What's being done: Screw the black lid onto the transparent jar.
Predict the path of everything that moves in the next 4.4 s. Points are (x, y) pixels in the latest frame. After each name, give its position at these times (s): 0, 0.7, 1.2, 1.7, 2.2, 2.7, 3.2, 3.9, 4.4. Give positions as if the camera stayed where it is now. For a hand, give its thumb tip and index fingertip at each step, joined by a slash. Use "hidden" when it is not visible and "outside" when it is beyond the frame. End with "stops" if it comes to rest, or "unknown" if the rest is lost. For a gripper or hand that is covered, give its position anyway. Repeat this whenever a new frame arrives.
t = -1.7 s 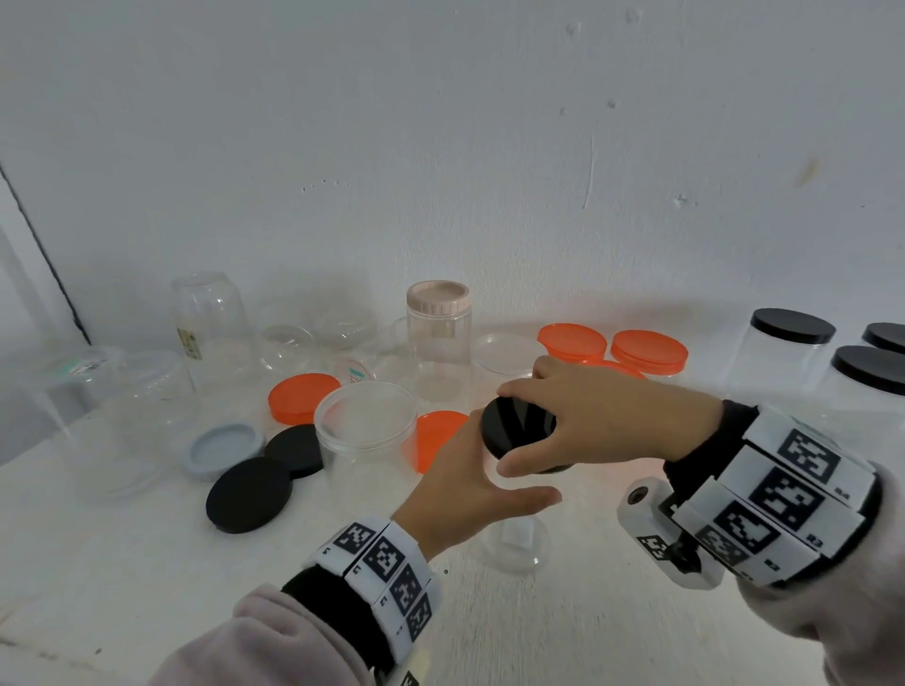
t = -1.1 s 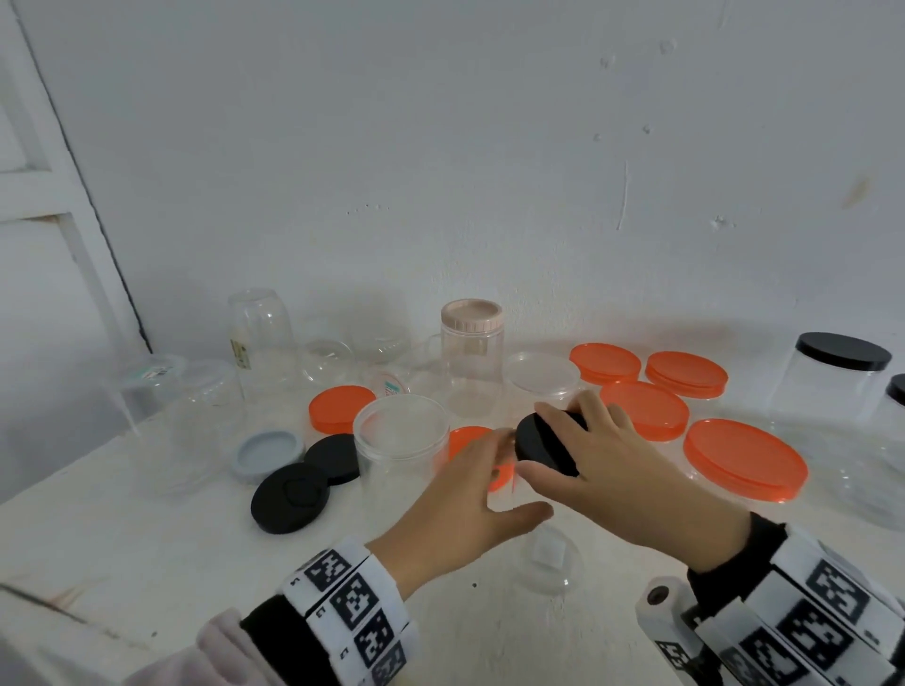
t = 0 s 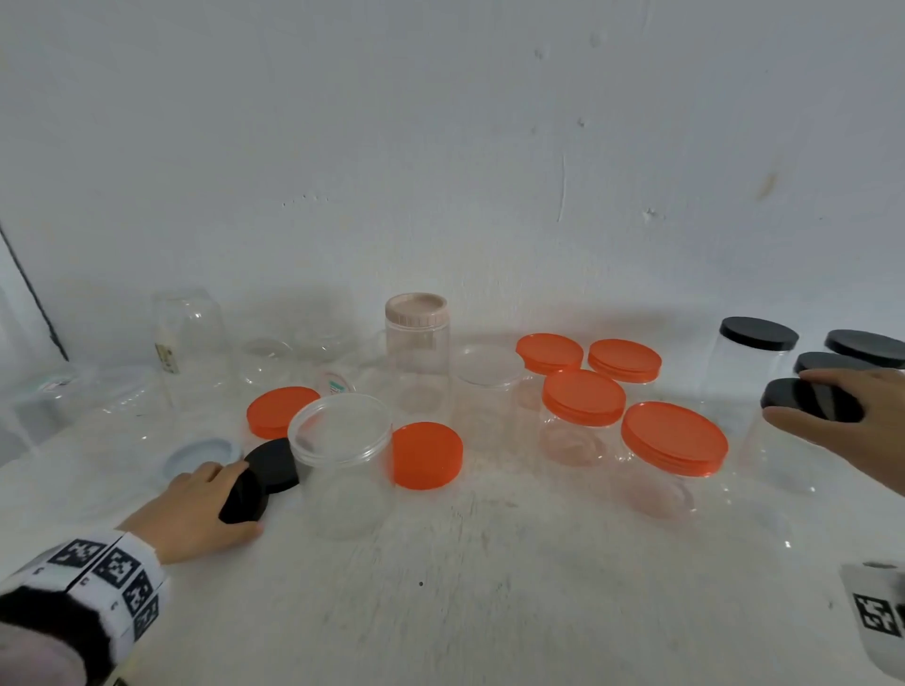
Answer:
black lid: (812, 399) (706, 353) stops
transparent jar: (785, 474) (694, 397) stops
black lid: (240, 496) (235, 499) (212, 492) (200, 489) (191, 446) (187, 435) (185, 434) (147, 402) (91, 341)
transparent jar: (356, 371) (356, 371) (356, 371) (356, 371) (356, 371) (356, 371) (352, 359) (304, 375) (295, 393)
clear tub with translucent lid: (344, 467) (344, 467) (344, 467) (374, 472) (475, 459) stops
left hand: (262, 523)/(255, 458) (259, 524)/(252, 456) (243, 517)/(250, 463) (233, 520)/(253, 453) (236, 479)/(256, 413) (232, 467)/(247, 401) (230, 464)/(244, 399) (193, 424)/(225, 377) (170, 342)/(204, 312)
right hand: (766, 411)/(791, 390) (689, 365)/(714, 360) (377, 398)/(405, 350) (356, 485)/(375, 396) (451, 445)/(454, 373) (350, 387)/(315, 367) (356, 390)/(319, 356) (291, 392)/(353, 366) (279, 446)/(321, 419)

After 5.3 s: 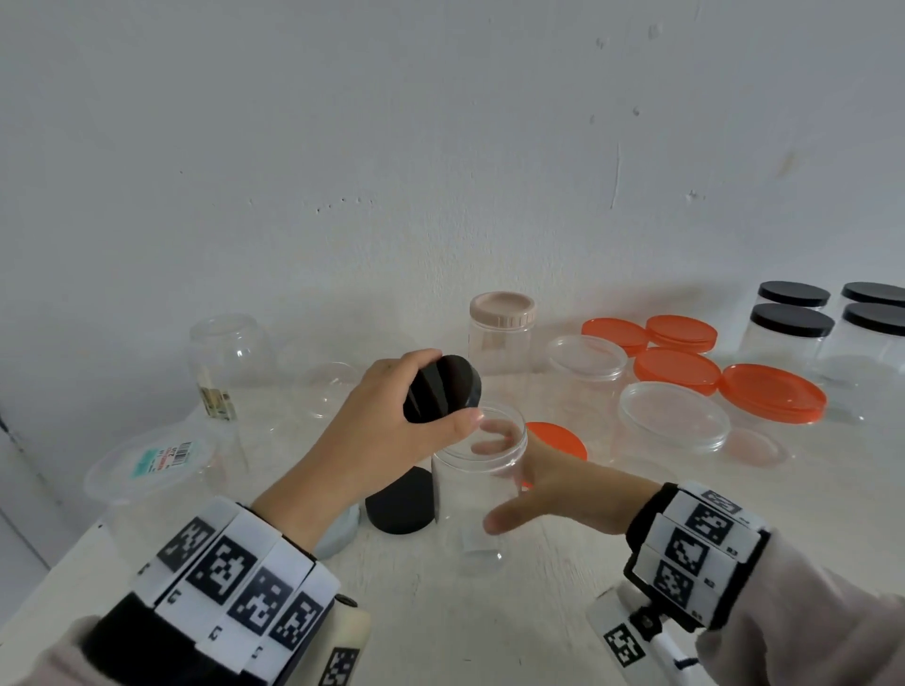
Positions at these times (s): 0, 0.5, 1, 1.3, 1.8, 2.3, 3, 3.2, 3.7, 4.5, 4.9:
black lid: (443, 392) (492, 414) (484, 423) (480, 425) stops
transparent jar: (478, 488) (481, 505) stops
left hand: (483, 411)/(451, 349) (526, 439)/(500, 366) (521, 481)/(452, 354) (506, 506)/(468, 406) (506, 497)/(468, 413) (507, 490)/(470, 411) stops
right hand: (480, 531)/(474, 425) (475, 518)/(469, 414) (496, 512)/(491, 398) (467, 444)/(445, 365) (478, 476)/(422, 415) (432, 468)/(445, 414) (448, 476)/(456, 411) (462, 474)/(428, 402) (474, 477)/(428, 405) (438, 469)/(463, 410) (441, 475)/(464, 416)

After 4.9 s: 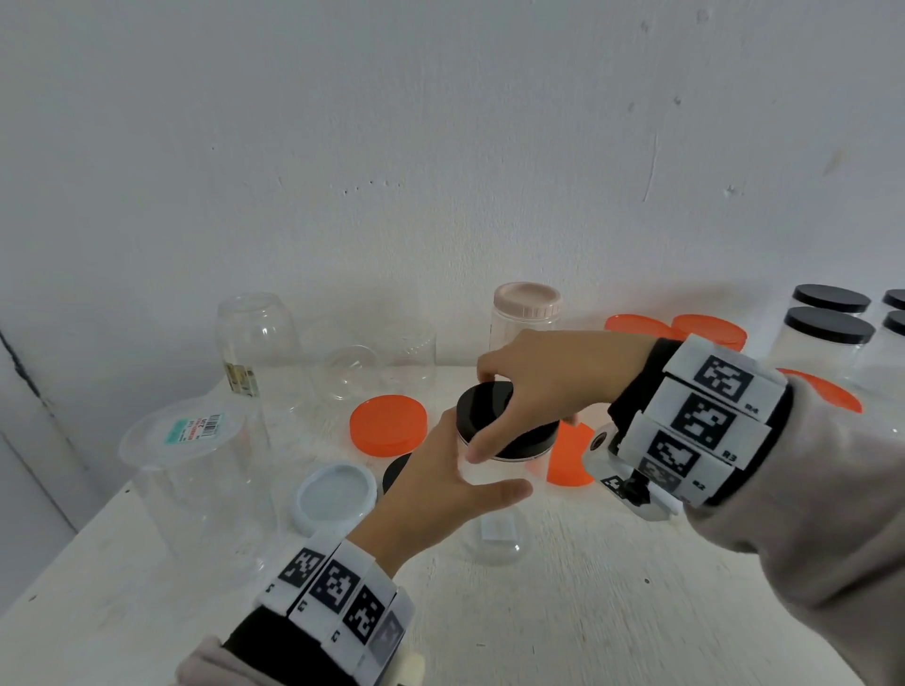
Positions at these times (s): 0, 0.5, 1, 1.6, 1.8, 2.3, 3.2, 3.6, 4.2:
right hand: (465, 461)/(487, 405) (473, 462)/(481, 402) (481, 462)/(461, 399) (456, 449)/(481, 398) (485, 461)/(467, 396) (493, 465)/(465, 389) (489, 466)/(453, 389) (480, 465)/(465, 392) (485, 461)/(455, 386)

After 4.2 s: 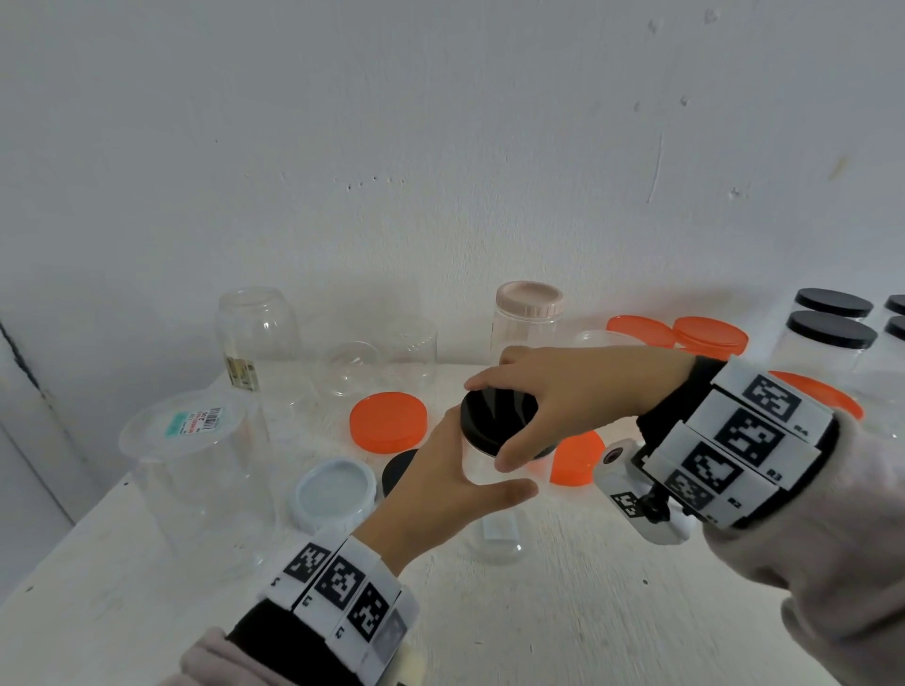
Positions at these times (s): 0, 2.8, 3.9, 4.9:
black lid: (506, 423) hidden outside outside
transparent jar: (501, 499) hidden (884, 427) (884, 427)
black lid: (397, 470) (397, 470) (493, 400) (463, 410)
transparent jar with barcode sticker: (202, 485) (295, 377) (376, 427) (448, 492)
left hand: (537, 481)/(499, 401) (201, 324)/(212, 346) (383, 490)/(379, 454) (479, 497)/(452, 388)
right hand: (486, 459)/(457, 383) (733, 352)/(733, 322) (475, 433)/(480, 361) (449, 455)/(409, 379)

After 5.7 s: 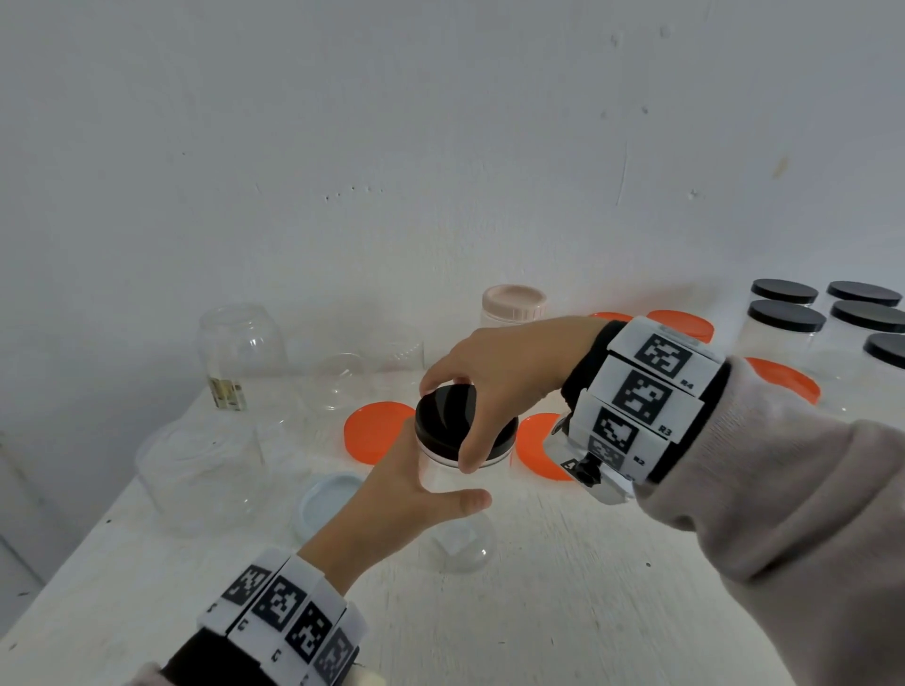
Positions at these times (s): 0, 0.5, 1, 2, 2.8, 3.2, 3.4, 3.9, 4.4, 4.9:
right hand: (452, 468)/(418, 398) (472, 468)/(410, 407) (458, 469)/(431, 404) (449, 457)/(437, 405) (447, 465)/(441, 384) (429, 459)/(451, 388) (447, 459)/(437, 385) (440, 455)/(411, 396) (437, 450)/(425, 392) (423, 450)/(428, 392)

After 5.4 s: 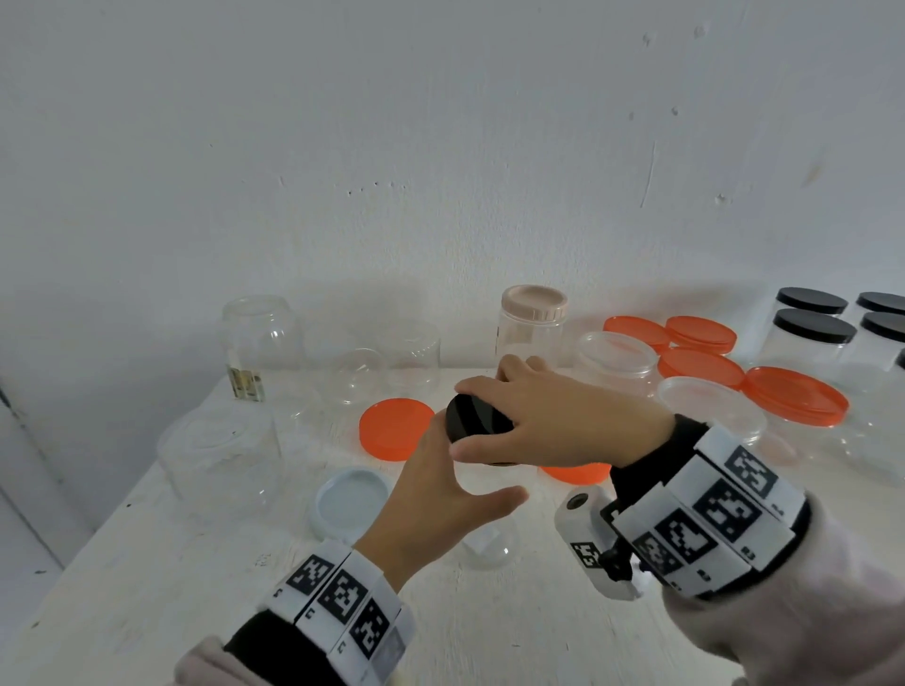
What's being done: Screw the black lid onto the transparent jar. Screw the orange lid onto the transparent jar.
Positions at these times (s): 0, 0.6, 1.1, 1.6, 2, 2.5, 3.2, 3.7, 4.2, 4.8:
black lid: (484, 424) (480, 423) (486, 426) (489, 427) (485, 425) (488, 423) (699, 448) outside outside outside
transparent jar with barcode sticker: (488, 501) (486, 502) (488, 502) (488, 503) (489, 503) (489, 502) (622, 499) outside (900, 489) (900, 489)
short transparent jar: (222, 461) (222, 461) (222, 461) (222, 461) (222, 461) (222, 461) (222, 461) (259, 431) (304, 393) (427, 420)
orange lid: (577, 471) (577, 471) (577, 471) (577, 471) (577, 471) (577, 471) (577, 471) (577, 471) (577, 471) (572, 451)
left hand: (524, 488)/(487, 405) (525, 488)/(491, 407) (528, 488)/(484, 406) (529, 487)/(485, 407) (527, 486)/(488, 410) (516, 494)/(494, 416) (283, 429)/(230, 403) unknown
right hand: (447, 447)/(447, 389) (439, 442)/(471, 397) (453, 445)/(440, 391) (456, 450)/(438, 389) (449, 441)/(450, 385) (447, 440)/(450, 378) (636, 491)/(643, 400) (904, 449)/outside (816, 398)/(842, 361) (524, 455)/(542, 430)

